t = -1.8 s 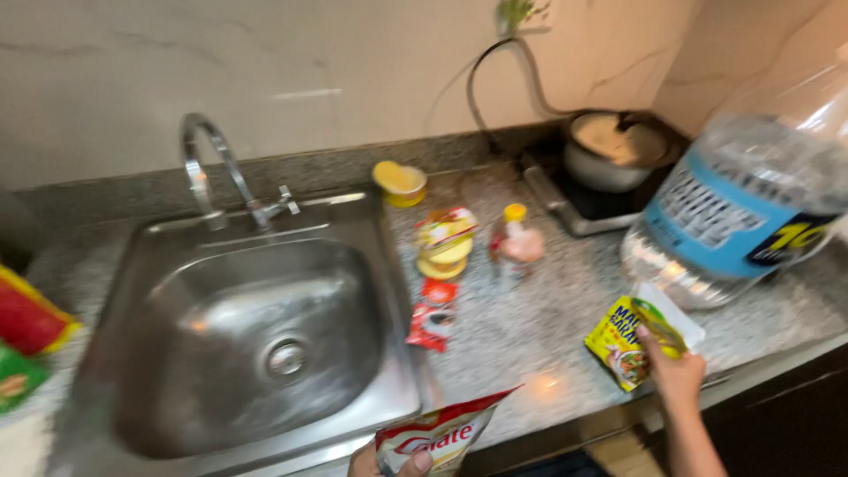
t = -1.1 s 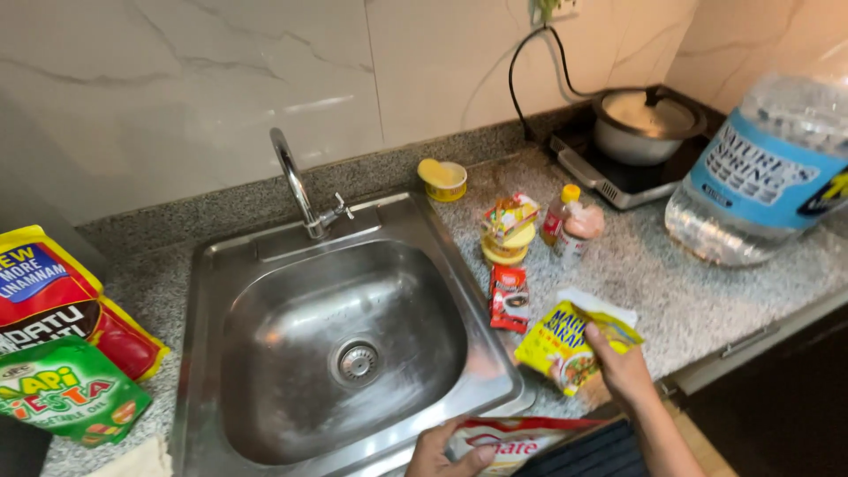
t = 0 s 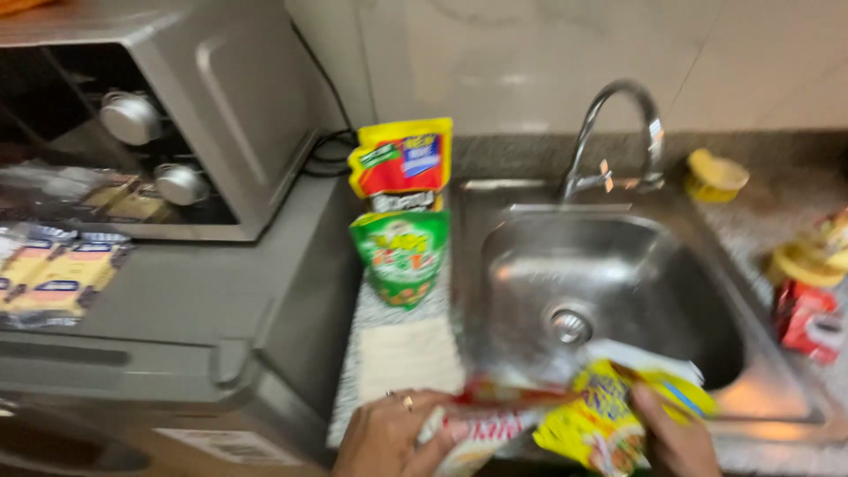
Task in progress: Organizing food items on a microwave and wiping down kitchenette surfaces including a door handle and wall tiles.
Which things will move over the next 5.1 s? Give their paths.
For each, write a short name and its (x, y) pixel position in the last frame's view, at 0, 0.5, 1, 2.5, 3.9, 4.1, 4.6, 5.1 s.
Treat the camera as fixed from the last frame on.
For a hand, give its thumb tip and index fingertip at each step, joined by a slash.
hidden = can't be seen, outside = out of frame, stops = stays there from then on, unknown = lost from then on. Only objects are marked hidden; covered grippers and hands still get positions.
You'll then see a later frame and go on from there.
red and white Coffee-mate pouch: (488, 427) (397, 346) (374, 313) (371, 325) stops
yellow Magic Sarap seasoning packets: (612, 416) (522, 408) (438, 376) (415, 393) (408, 376) stops
left hand: (456, 433)/(449, 408) (382, 346)/(390, 348) (362, 326)/(370, 328) (374, 397)/(323, 363) (385, 209)/(390, 210) (400, 187)/(403, 187) (415, 233)/(422, 226) (418, 230)/(420, 232)
right hand: (642, 397)/(618, 375) (550, 401)/(548, 390) (459, 370)/(463, 365) (399, 426)/(454, 365) (569, 423)/(549, 390) (572, 381)/(570, 357) (483, 271)/(496, 244) (471, 242)/(471, 251)

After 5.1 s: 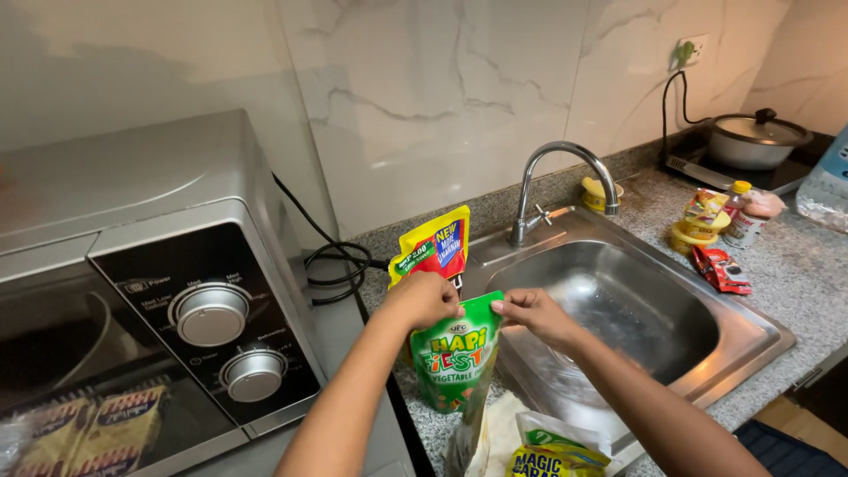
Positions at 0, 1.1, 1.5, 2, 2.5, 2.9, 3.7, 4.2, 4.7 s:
green Hapi Fiesta vegetable oil pouch: (456, 351) (458, 359) (454, 361) (452, 365) (450, 362) (459, 331) (547, 251) (432, 81) outside
left hand: (454, 313)/(450, 315) (412, 356)/(426, 330) (419, 350)/(425, 329) (444, 339)/(446, 320) (434, 338)/(432, 329) (446, 291)/(444, 286) (486, 157)/(482, 150) outside outside
right hand: (495, 305)/(497, 313) (492, 350)/(483, 336) (490, 363)/(486, 353) (485, 369)/(483, 358) (477, 392)/(471, 378) (484, 339)/(480, 344) (559, 225)/(538, 241) (529, 88)/(498, 90) outside/(166, 7)

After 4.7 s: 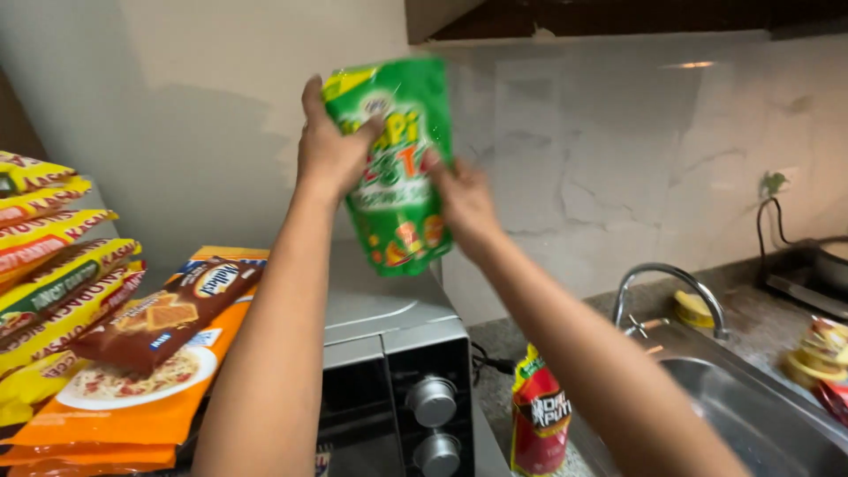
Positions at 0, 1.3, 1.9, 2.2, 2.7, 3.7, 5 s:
green Hapi Fiesta vegetable oil pouch: (395, 166) (341, 174) (371, 175) (371, 175) (371, 175) (367, 174) (293, 208)
red Datu Puti soy sauce pouch: (543, 413) (543, 413) (543, 413) (550, 415) (600, 347) (577, 276) (448, 164)
left hand: (374, 126)/(311, 82) (338, 251)/(311, 211) (400, 223)/(371, 221) (554, 336)/(547, 326) (567, 329)/(548, 247) (320, 115)/(275, 122) (209, 129)/(218, 143)
right hand: (430, 160)/(420, 170) (355, 218)/(366, 195) (563, 338)/(525, 302) (557, 361)/(562, 347) (615, 247)/(605, 259) (584, 161)/(590, 163) (420, 14)/(447, 28)

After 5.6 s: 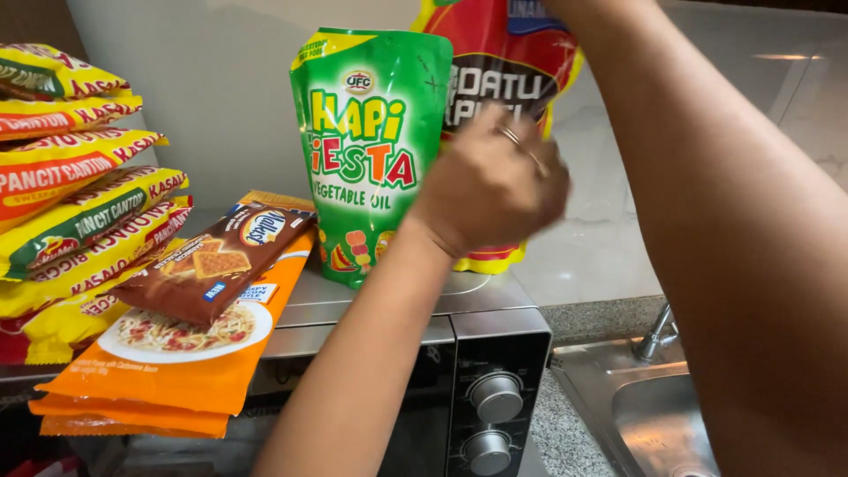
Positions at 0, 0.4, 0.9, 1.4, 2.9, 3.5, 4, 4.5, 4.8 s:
green Hapi Fiesta vegetable oil pouch: (367, 159) (367, 159) (367, 159) (374, 148) (405, 140) (407, 139) (393, 173) stops
red Datu Puti soy sauce pouch: (501, 103) (495, 111) (487, 108) (457, 97) (467, 82) (469, 181) stops
left hand: (554, 151)/(544, 166) (535, 213)/(529, 206) (469, 95)/(405, 16) (444, 155)/(338, 52) (449, 170)/(337, 80) (407, 116)/(322, 78) (355, 122)/(346, 135) (551, 161)/(510, 230) (454, 240)/(428, 182)
right hand: (509, 9)/(519, 8) (559, 17)/(539, 21) (470, 191)/(495, 123) (431, 178)/(441, 129) (439, 219)/(445, 185) (475, 212)/(474, 161) (658, 371)/(615, 282) outside outside

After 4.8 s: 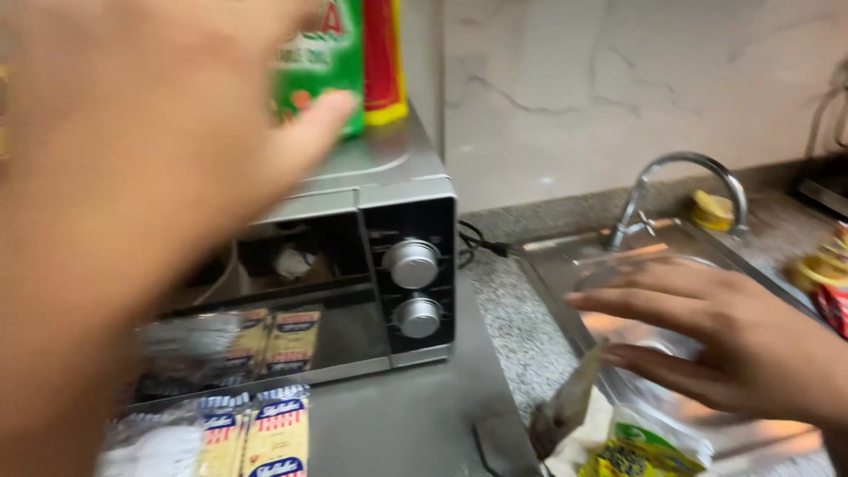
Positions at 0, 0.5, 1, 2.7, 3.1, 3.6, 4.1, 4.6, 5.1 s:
red and white Coffee-mate pouch: (567, 404) (567, 404) (567, 404) (567, 404) (567, 404) (567, 404) (567, 404) (567, 431) (583, 241)
stack of orange packets and brown Malkist cracker pack: (98, 171) (98, 171) (119, 184) (775, 350) outside (751, 456) (750, 466) stops
left hand: (326, 94)/(288, 29) (167, 271)/(196, 150) (202, 205)/(204, 158) unknown
right hand: (614, 361)/(576, 302) (301, 213)/(268, 157) (269, 191)/(227, 135) outside outside outside/(780, 442) outside/(800, 452) outside/(702, 444) (634, 280)/(648, 195)

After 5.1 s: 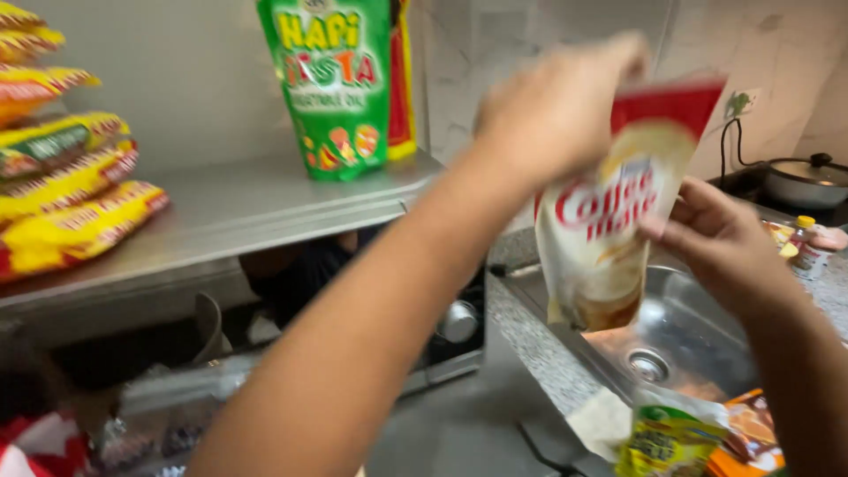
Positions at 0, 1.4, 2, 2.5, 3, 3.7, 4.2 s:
red and white Coffee-mate pouch: (612, 205) (221, 92) (231, 94) (295, 158) stops
yellow Magic Sarap seasoning packets: (669, 440) (669, 440) (669, 440) (669, 440) (669, 440) (704, 338) (320, 124)
left hand: (583, 149)/(622, 82) (265, 171)/(229, 116) (280, 174)/(236, 116) (274, 130)/(189, 80) (397, 230)/(385, 173) (671, 391)/(702, 311) (244, 96)/(207, 70)
right hand: (647, 236)/(641, 177) (265, 97)/(277, 103) (301, 78)/(314, 79) (520, 185)/(523, 178) (689, 435)/(673, 359) (737, 315)/(728, 279) (348, 58)/(374, 50)

